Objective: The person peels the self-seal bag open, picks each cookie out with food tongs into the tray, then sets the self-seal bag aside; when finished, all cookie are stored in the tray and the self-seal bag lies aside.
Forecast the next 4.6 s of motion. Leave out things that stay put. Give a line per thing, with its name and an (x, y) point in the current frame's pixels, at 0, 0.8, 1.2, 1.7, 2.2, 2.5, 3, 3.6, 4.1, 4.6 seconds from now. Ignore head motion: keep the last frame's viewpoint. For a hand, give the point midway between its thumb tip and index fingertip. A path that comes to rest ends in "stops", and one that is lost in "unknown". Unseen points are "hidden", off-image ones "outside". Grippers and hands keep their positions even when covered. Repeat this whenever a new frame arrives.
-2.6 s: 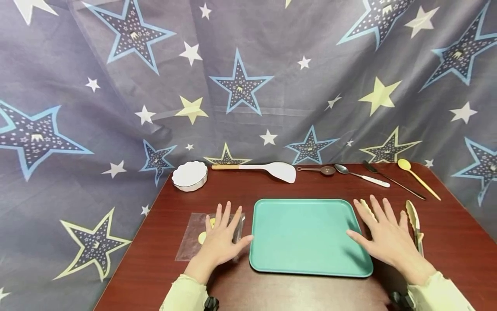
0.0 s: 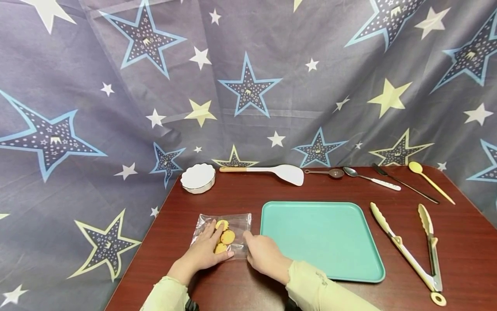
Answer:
right hand: (244, 245) (234, 244) (240, 244) (243, 226) (247, 217) (248, 215) (245, 214) (247, 212) (250, 212) (246, 239)

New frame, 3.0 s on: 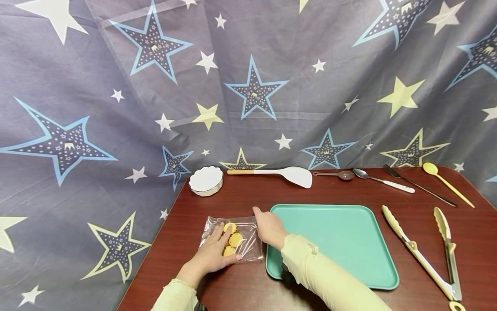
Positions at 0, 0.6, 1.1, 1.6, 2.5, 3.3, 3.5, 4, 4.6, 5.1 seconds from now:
yellow-tipped food tongs: (431, 254) (431, 254) (431, 254) (431, 254) (431, 254) (431, 254) (431, 254) (433, 255) (439, 242) (424, 226)
left hand: (232, 241) (232, 240) (230, 237) (229, 239) (224, 233) stops
right hand: (252, 216) (255, 215) (257, 215) (254, 242) (264, 251) (400, 232) (427, 234) (432, 250) (436, 247) (414, 227)

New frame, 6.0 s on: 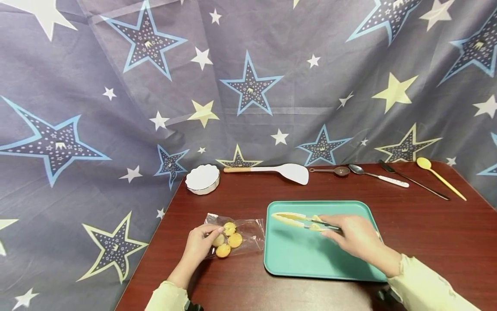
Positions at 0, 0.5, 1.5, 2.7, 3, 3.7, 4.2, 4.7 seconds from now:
yellow-tipped food tongs: (321, 224) (298, 233) (275, 236) (309, 226) (327, 219) (324, 219) (304, 227) (292, 234)
round golden cookie: (235, 240) (235, 240) (235, 240) (263, 223) (284, 212) stops
right hand: (315, 225) (288, 233) (267, 234) (301, 225) (318, 218) (316, 218) (297, 227) (283, 234)

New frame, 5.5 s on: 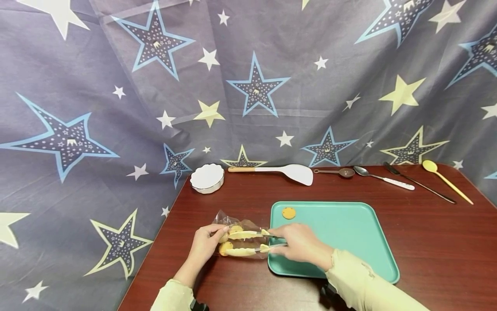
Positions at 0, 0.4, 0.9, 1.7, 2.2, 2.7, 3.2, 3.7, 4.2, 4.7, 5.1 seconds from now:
yellow-tipped food tongs: (272, 241) (268, 241) (278, 240) (354, 219) (354, 219) (313, 231) (296, 237) (280, 239) (271, 242) (268, 238) (273, 240)
round golden cookie: (226, 249) (225, 249) (234, 244) (307, 209) stops
right hand: (263, 240) (260, 241) (271, 239) (344, 218) (343, 218) (306, 231) (287, 237) (272, 239) (265, 242) (264, 243) (268, 242)

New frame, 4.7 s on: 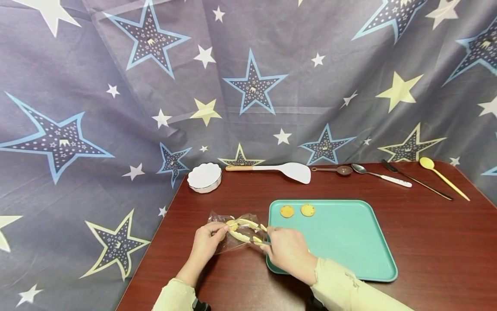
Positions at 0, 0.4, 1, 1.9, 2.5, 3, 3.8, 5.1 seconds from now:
yellow-tipped food tongs: (266, 238) (271, 239) (330, 232) (359, 225) (302, 232) (283, 235) (264, 234) (259, 232)
yellow flower-shaped cookie: (232, 225) (235, 229) (282, 213) (326, 209) stops
right hand: (262, 242) (266, 241) (321, 231) (348, 227) (295, 234) (276, 236) (257, 234) (252, 233)

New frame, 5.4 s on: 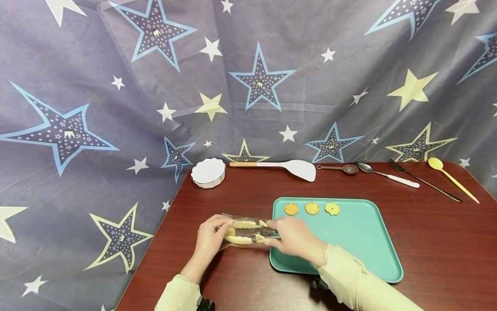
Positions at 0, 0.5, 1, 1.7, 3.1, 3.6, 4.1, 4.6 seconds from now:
clear self-seal plastic bag: (245, 231) (244, 231) (245, 230) (242, 230) (240, 225) (240, 225) (237, 226) (233, 229)
yellow-tipped food tongs: (268, 232) (268, 231) (267, 231) (266, 230) (400, 226) (408, 230) (436, 225) (444, 241)
pale round cookie: (231, 232) (230, 232) (230, 231) (229, 231) (345, 207) (353, 211) stops
left hand: (229, 221) (230, 221) (230, 221) (228, 221) (225, 219) (225, 218) (231, 226) (235, 234)
right hand: (260, 232) (260, 232) (260, 231) (259, 231) (389, 224) (400, 228) (427, 225) (439, 245)

